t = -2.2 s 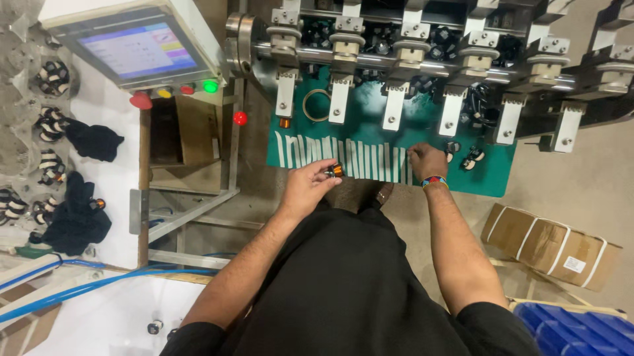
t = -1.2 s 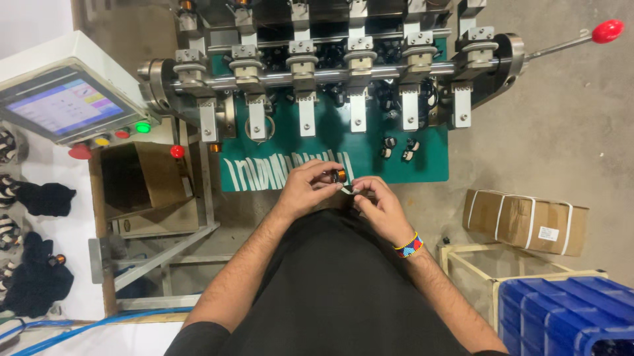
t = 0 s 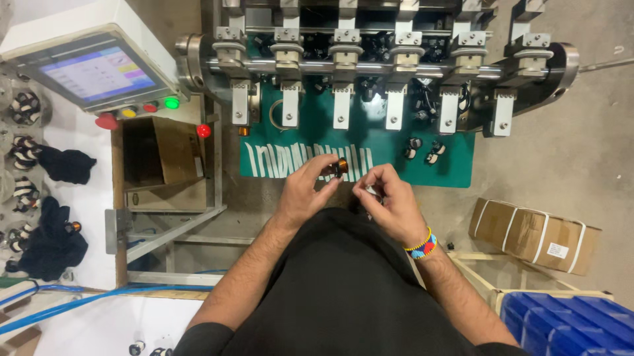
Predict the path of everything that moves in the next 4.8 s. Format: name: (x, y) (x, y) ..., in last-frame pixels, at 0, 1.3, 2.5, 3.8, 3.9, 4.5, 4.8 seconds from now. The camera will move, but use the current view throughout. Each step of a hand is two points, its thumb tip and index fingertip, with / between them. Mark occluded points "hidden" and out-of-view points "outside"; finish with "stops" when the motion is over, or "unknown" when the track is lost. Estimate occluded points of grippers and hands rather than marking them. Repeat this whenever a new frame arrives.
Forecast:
black bobbin with copper winding: (340, 166) (375, 161) (325, 186) (390, 187) (411, 177) (419, 156) (419, 156)
black bobbin with copper winding: (244, 131) (244, 131) (244, 131) (244, 131) (244, 131) (244, 131) (261, 141)
white tape strip: (371, 190) (381, 193) (326, 188) hidden hidden hidden hidden
left hand: (338, 179)/(336, 155) (370, 174)/(366, 151) (317, 188)/(330, 179) (359, 180)/(344, 162) (318, 147)/(308, 141) (224, 128)/(226, 127) (264, 157)/(268, 156)
right hand: (360, 192)/(370, 185) (371, 199)/(381, 188) (345, 189)/(346, 185) (390, 189)/(391, 181) (405, 179)/(412, 169) (310, 172)/(309, 156) (259, 126)/(253, 140)

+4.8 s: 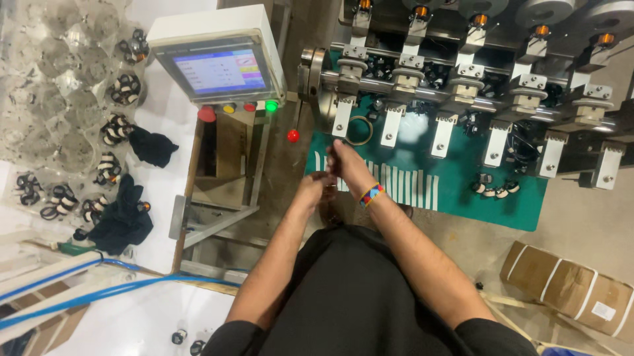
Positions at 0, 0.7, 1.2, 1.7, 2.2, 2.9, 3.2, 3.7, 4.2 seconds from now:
black bobbin with copper winding: (352, 155) (386, 184) (439, 185) (435, 196) (394, 188) (413, 208) (405, 204) (392, 202) (395, 204)
white tape strip: (436, 193) (436, 193) (436, 193) (436, 193) (436, 193) (411, 225) (400, 210) (384, 203) (386, 206)
left hand: (331, 169)/(334, 168) (378, 188)/(388, 173) (432, 199)/(433, 175) (429, 205)/(423, 185) (392, 200)/(387, 178) (405, 217)/(418, 198) (391, 205)/(400, 193) (379, 195)/(389, 195) (380, 197)/(391, 196)
right hand: (338, 139)/(327, 151) (397, 207)/(382, 215) (444, 212)/(440, 212) (421, 231)/(418, 234) (429, 182)/(428, 180) (414, 224)/(418, 212) (414, 222)/(414, 218) (411, 207)/(421, 189) (408, 202)/(407, 195)

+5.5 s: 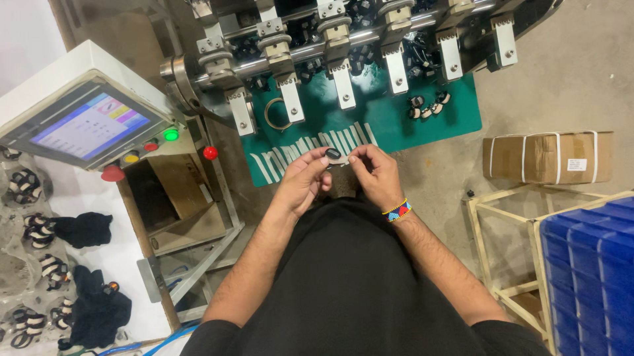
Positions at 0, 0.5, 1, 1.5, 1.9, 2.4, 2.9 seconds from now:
black bobbin with copper winding: (333, 155) (361, 153) (404, 144) (409, 148) (401, 137) (405, 139) (409, 140)
white tape strip: (340, 163) (357, 158) (397, 142) (401, 150) hidden hidden hidden
left hand: (324, 158)/(330, 151) (355, 150)/(362, 146) (406, 145)/(402, 115) (413, 152)/(409, 117) (340, 87)/(302, 60) (329, 86)/(320, 66) (332, 88)/(319, 86)
right hand: (352, 158)/(354, 157) (373, 143)/(369, 142) (423, 143)/(417, 130) (414, 151)/(415, 137) (399, 140)/(404, 119) (420, 198)/(420, 191) (398, 198)/(399, 194)

